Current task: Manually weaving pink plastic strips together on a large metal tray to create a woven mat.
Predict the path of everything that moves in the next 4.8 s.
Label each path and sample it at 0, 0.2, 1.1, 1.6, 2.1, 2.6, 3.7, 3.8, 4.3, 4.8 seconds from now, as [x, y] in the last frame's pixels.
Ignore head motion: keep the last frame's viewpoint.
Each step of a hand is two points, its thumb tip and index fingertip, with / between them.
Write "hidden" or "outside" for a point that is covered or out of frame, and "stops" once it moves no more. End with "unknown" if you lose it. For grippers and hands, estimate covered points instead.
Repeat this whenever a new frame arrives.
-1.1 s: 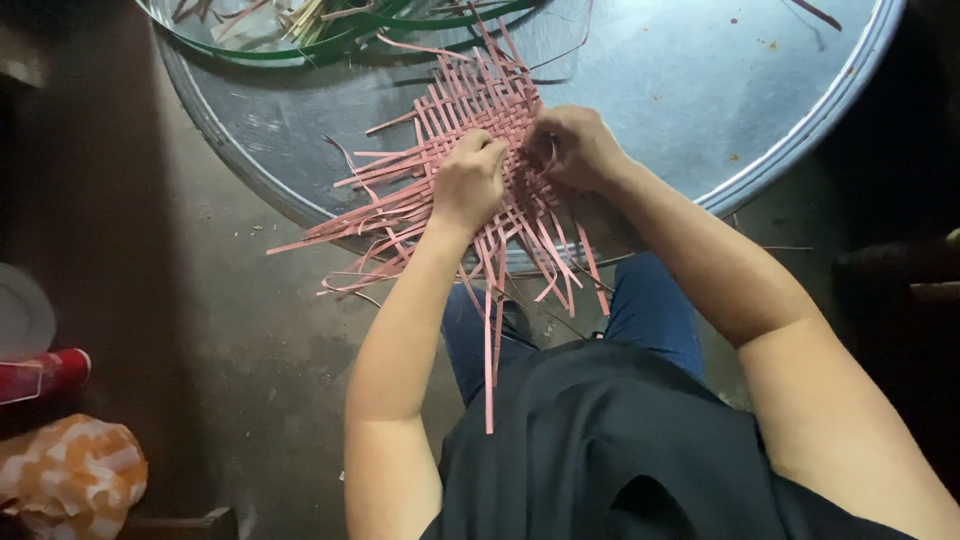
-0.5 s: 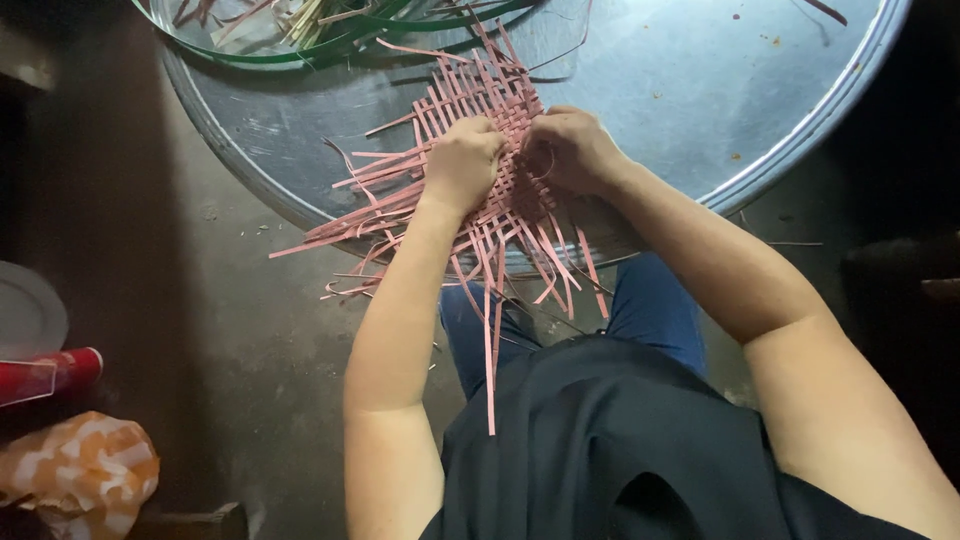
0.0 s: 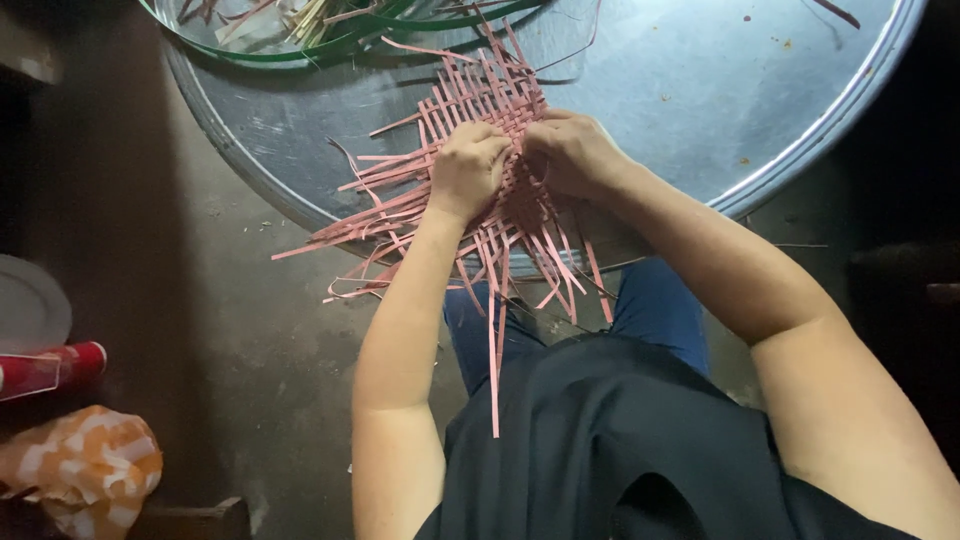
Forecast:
pink woven strip mat: [492, 175] [490, 178] [552, 131] [502, 161] [500, 166] [501, 150] [498, 227] [497, 231] [514, 225] [507, 232]
left hand: [512, 147]/[509, 149] [509, 150]/[507, 149] [565, 104]/[566, 72] [540, 133]/[480, 48] [497, 113]/[415, 76] [466, 109]/[432, 115] [472, 154]/[397, 48] [488, 160]/[422, 56] [499, 202]/[502, 163] [485, 199]/[494, 152]
right hand: [531, 163]/[539, 161] [526, 152]/[527, 155] [601, 87]/[604, 95] [536, 98]/[542, 88] [538, 90]/[542, 91] [483, 39]/[481, 38] [501, 185]/[489, 181] [507, 193]/[495, 184] [518, 201]/[513, 183] [526, 199]/[526, 197]

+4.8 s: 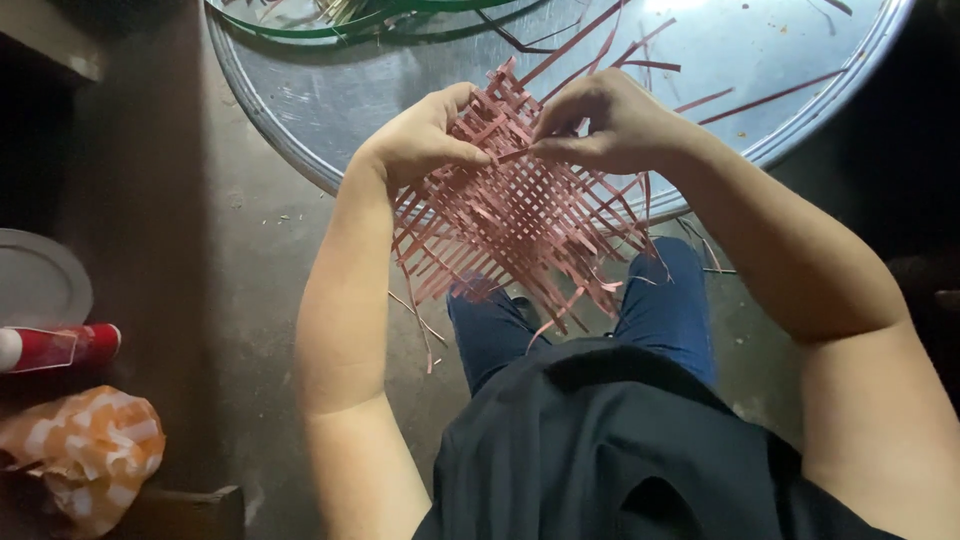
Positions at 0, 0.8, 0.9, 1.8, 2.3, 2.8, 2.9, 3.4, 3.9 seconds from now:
left hand: [494, 159]/[505, 117] [509, 163]/[522, 120] [506, 163]/[520, 123] [510, 177]/[508, 126] [525, 177]/[515, 134] [518, 176]/[510, 137] stops
right hand: [532, 156]/[532, 157] [534, 144]/[550, 158] [536, 144]/[543, 155] [531, 158]/[533, 157] [534, 160]/[534, 159] [533, 158]/[531, 160] [529, 160]/[529, 162] [517, 177]/[514, 176] [533, 162]/[530, 164]

